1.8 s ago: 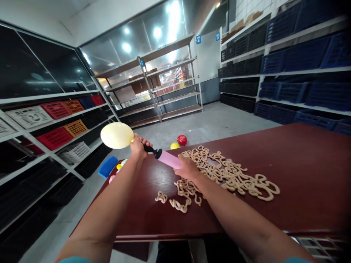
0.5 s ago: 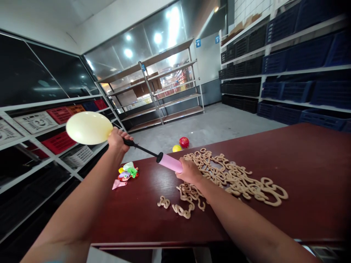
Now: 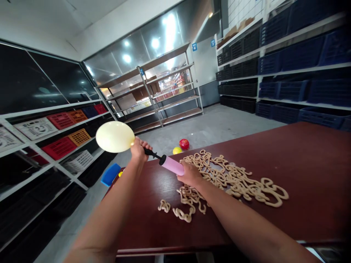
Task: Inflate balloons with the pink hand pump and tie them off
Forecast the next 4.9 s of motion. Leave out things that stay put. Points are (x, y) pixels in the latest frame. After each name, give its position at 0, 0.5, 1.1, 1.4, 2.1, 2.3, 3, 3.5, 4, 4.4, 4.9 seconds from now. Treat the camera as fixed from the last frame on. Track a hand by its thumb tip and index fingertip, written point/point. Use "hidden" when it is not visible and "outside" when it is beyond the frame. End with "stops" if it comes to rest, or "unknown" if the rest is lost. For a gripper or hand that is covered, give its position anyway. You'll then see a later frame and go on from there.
pale yellow balloon: (115, 137) (91, 137) (114, 142) (102, 146) (114, 134) (108, 145) (101, 133) (84, 143) (100, 134) (96, 140) (84, 135)
left hand: (139, 136)/(140, 145) (123, 135)/(122, 142) (138, 139)/(140, 149) (131, 143)/(132, 153) (141, 134)/(143, 145) (138, 140)/(140, 150) (133, 133)/(134, 143) (123, 137)/(123, 147) (133, 133)/(135, 144) (132, 139)/(133, 149) (120, 131)/(120, 141)

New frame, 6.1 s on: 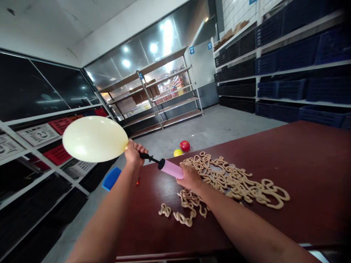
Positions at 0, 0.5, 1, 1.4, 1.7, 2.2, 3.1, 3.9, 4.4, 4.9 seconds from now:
pale yellow balloon: (95, 139) (73, 145) (84, 144) (106, 148) (62, 143) (104, 144) (80, 150) (57, 144) (108, 150) (56, 146)
left hand: (132, 138)/(134, 149) (120, 143)/(121, 154) (123, 138)/(125, 148) (138, 144)/(142, 155) (110, 140)/(112, 149) (134, 142)/(138, 152) (120, 143)/(122, 152) (109, 141)/(109, 150) (138, 148)/(141, 156) (109, 142)/(109, 151)

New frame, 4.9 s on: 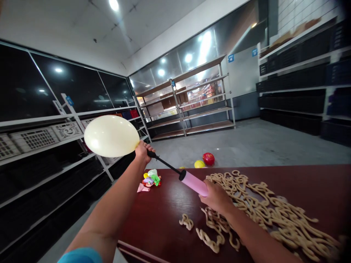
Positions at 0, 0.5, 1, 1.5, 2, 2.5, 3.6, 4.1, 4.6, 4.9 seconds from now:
pale yellow balloon: (112, 136) (141, 148) (111, 136) (140, 150) (120, 140) (135, 153) (144, 159) (187, 151) (206, 152) (208, 152)
pink hand pump: (192, 182) (194, 182) (193, 182) (193, 183) (191, 182) (192, 183) (240, 196) (202, 201) stops
left hand: (146, 140)/(145, 147) (167, 151)/(169, 160) (146, 141)/(146, 148) (165, 152)/(167, 161) (152, 146)/(152, 153) (162, 154)/(164, 162) (172, 171)/(171, 180) (197, 191)/(196, 181) (195, 190)/(191, 191) (195, 188)/(193, 195)
right hand: (204, 194)/(203, 186) (204, 194)/(205, 186) (204, 194)/(204, 187) (205, 194)/(205, 187) (203, 194)/(204, 187) (204, 195)/(204, 186) (226, 187)/(224, 179) (186, 198)/(186, 184) (187, 185)/(189, 182) (193, 180)/(194, 181)

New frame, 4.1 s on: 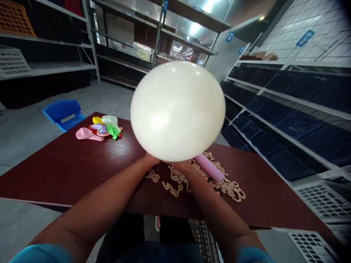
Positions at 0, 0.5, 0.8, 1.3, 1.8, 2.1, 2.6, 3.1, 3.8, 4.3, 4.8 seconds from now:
pale yellow balloon: (178, 111) (208, 120) (212, 121) (161, 89) (174, 99) (167, 120) (178, 114) (182, 123) (181, 122) (190, 124) (168, 118)
beige balloon clip: hidden hidden hidden hidden (175, 152) (184, 146) (169, 151) (170, 149) (171, 146) (157, 139) hidden
left hand: (170, 151)/(169, 142) (171, 151)/(169, 152) (177, 151)/(172, 157) (160, 136)/(156, 139) (159, 134)/(157, 138) (162, 135)/(161, 139) (165, 139)/(164, 143) (169, 142)/(169, 149) (167, 142)/(167, 148) (165, 143)/(163, 147) (167, 142)/(163, 144)
right hand: (163, 158)/(164, 144) (170, 146)/(169, 143) (177, 143)/(173, 143) (167, 164)/(169, 160) (178, 146)/(176, 146) (190, 140)/(189, 142) (177, 149)/(170, 144) (170, 151)/(166, 147) (178, 143)/(177, 151) (156, 120)/(149, 118) (170, 142)/(165, 145)

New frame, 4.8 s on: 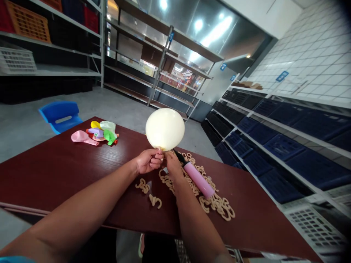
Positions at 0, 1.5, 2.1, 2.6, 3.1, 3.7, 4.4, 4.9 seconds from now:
pale yellow balloon: (165, 129) (164, 133) (168, 134) (167, 134) (168, 134) (157, 135) (164, 130) (156, 119)
beige balloon clip: hidden (161, 154) (162, 155) (161, 155) (161, 157) (168, 160) (158, 150) (156, 144)
left hand: (162, 152)/(158, 154) (159, 155)/(159, 158) (161, 154)/(159, 159) (159, 152)/(157, 158) (159, 154)/(157, 160) (170, 161)/(164, 166) (157, 147)/(154, 154) (155, 143)/(154, 148)
right hand: (165, 153)/(160, 155) (161, 155)/(163, 155) (163, 156)/(163, 157) (165, 154)/(163, 156) (164, 155)/(162, 156) (174, 152)/(172, 153) (161, 156)/(159, 154) (154, 162)/(153, 161)

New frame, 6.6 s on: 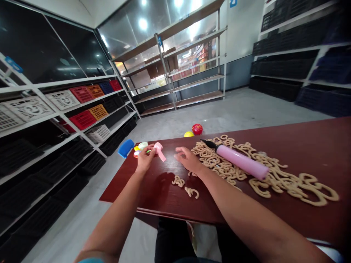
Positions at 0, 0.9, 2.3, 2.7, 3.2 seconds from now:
pink hand pump: (237, 159) (237, 159) (213, 147) (206, 159) (208, 161)
pink balloon: (159, 150) (177, 148) (170, 149) (168, 149) (164, 149)
left hand: (156, 149)/(155, 150) (182, 147)/(189, 150) (178, 147)/(177, 144) (175, 145)/(174, 143) (169, 145)/(169, 144)
right hand: (176, 155)/(176, 150) (179, 156)/(177, 152) (218, 162)/(216, 145) (213, 170)/(208, 154) (214, 172)/(210, 156)

